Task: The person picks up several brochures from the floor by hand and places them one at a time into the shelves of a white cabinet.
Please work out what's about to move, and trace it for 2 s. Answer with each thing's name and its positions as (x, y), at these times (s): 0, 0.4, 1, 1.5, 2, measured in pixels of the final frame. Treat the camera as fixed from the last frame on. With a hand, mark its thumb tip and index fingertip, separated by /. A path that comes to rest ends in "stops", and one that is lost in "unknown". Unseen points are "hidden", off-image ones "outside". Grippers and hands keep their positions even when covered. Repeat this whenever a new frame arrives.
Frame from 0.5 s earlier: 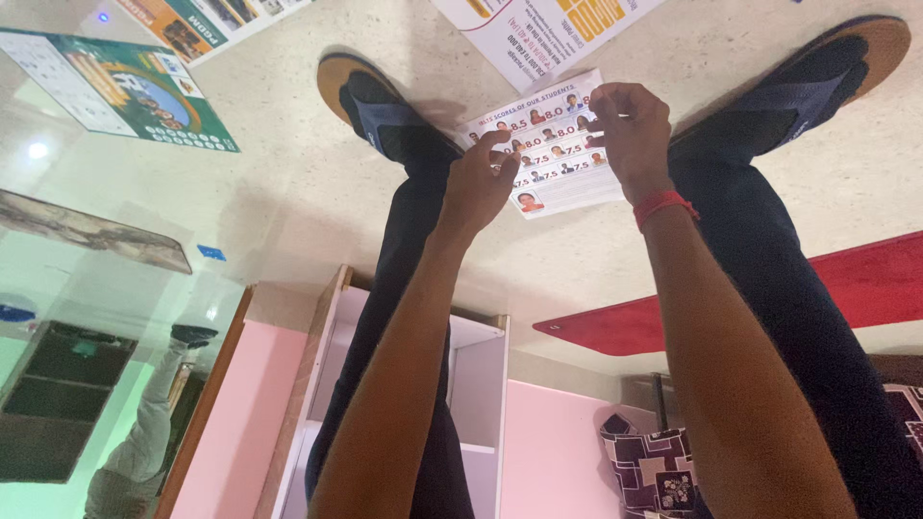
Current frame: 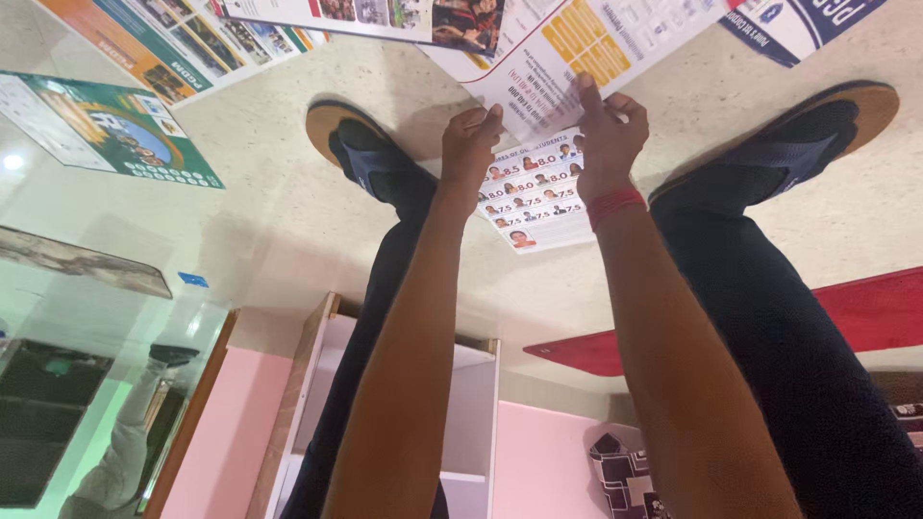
white brochure with red and yellow panels: (577, 50) (585, 67) (619, 332) outside outside
left hand: (502, 106)/(489, 101) (495, 158)/(504, 135) (393, 328)/(442, 308) outside outside
right hand: (587, 82)/(603, 97) (607, 106)/(626, 88) (690, 515)/(687, 447) outside outside

